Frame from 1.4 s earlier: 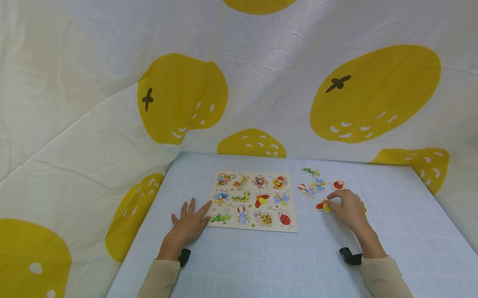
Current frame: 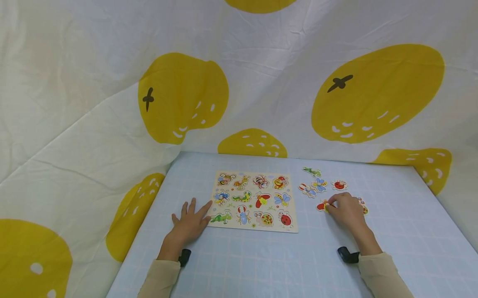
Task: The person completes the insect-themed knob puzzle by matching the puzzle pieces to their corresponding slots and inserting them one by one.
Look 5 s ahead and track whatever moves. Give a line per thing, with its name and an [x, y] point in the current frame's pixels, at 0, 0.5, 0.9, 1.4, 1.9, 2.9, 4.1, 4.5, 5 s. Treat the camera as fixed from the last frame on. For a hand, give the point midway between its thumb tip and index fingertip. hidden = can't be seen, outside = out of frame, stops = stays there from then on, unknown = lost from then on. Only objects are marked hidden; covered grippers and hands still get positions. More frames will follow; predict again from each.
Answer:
red firefly puzzle piece: [325, 206] [325, 206] [321, 204] [308, 201] [295, 198] [275, 196] [262, 200] stops
right hand: [330, 209] [330, 208] [325, 206] [311, 202] [296, 199] [275, 197] [262, 198] stops

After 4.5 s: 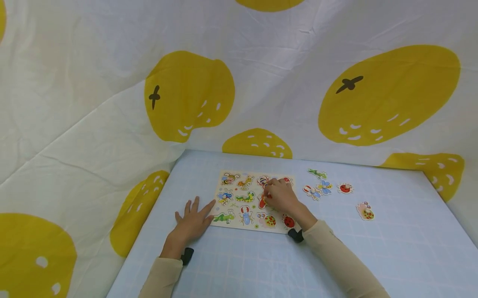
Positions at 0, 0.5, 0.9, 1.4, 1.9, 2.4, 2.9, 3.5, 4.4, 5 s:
right hand: [264, 200] [263, 200] [263, 200] [264, 200] [272, 197] [283, 198] [294, 199] [306, 196] [325, 190] [327, 189]

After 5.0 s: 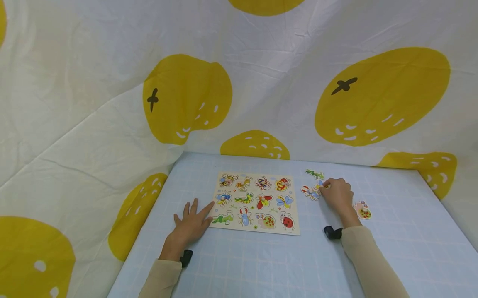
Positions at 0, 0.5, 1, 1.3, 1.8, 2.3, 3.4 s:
blue dragonfly puzzle piece: [321, 186] [321, 186] [320, 186] [320, 187] [317, 188] [306, 191] [285, 199]
right hand: [325, 189] [324, 189] [325, 190] [324, 189] [321, 190] [310, 194] [291, 201]

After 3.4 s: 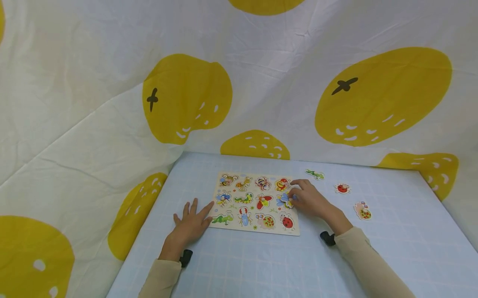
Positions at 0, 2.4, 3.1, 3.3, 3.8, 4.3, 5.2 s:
right hand: [290, 202] [286, 201] [294, 191] [296, 189] [306, 181] [315, 172] [318, 172]

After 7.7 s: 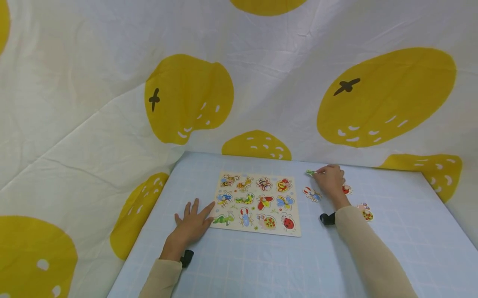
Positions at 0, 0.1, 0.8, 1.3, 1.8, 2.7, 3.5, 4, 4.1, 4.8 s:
green mantis puzzle piece: [313, 174] [312, 174] [298, 181] [286, 187] [277, 190] [254, 199] [235, 207] [225, 212] [223, 214] [219, 218]
right hand: [318, 176] [317, 176] [301, 183] [289, 189] [277, 193] [256, 201] [237, 210] [227, 214] [226, 215] [221, 221]

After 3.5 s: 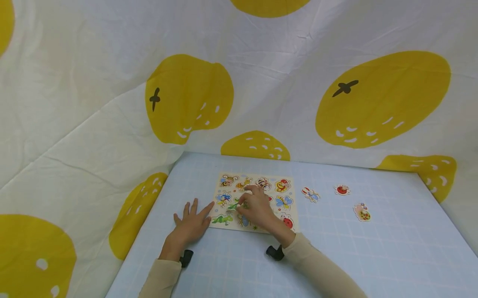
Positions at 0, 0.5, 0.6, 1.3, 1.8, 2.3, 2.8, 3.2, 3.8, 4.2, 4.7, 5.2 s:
green mantis puzzle piece: [235, 207] [225, 212] [223, 214] [218, 218] stops
right hand: [237, 210] [227, 213] [225, 215] [220, 220] [220, 221] [221, 216] [252, 211] [287, 198] [316, 187] [313, 190] stops

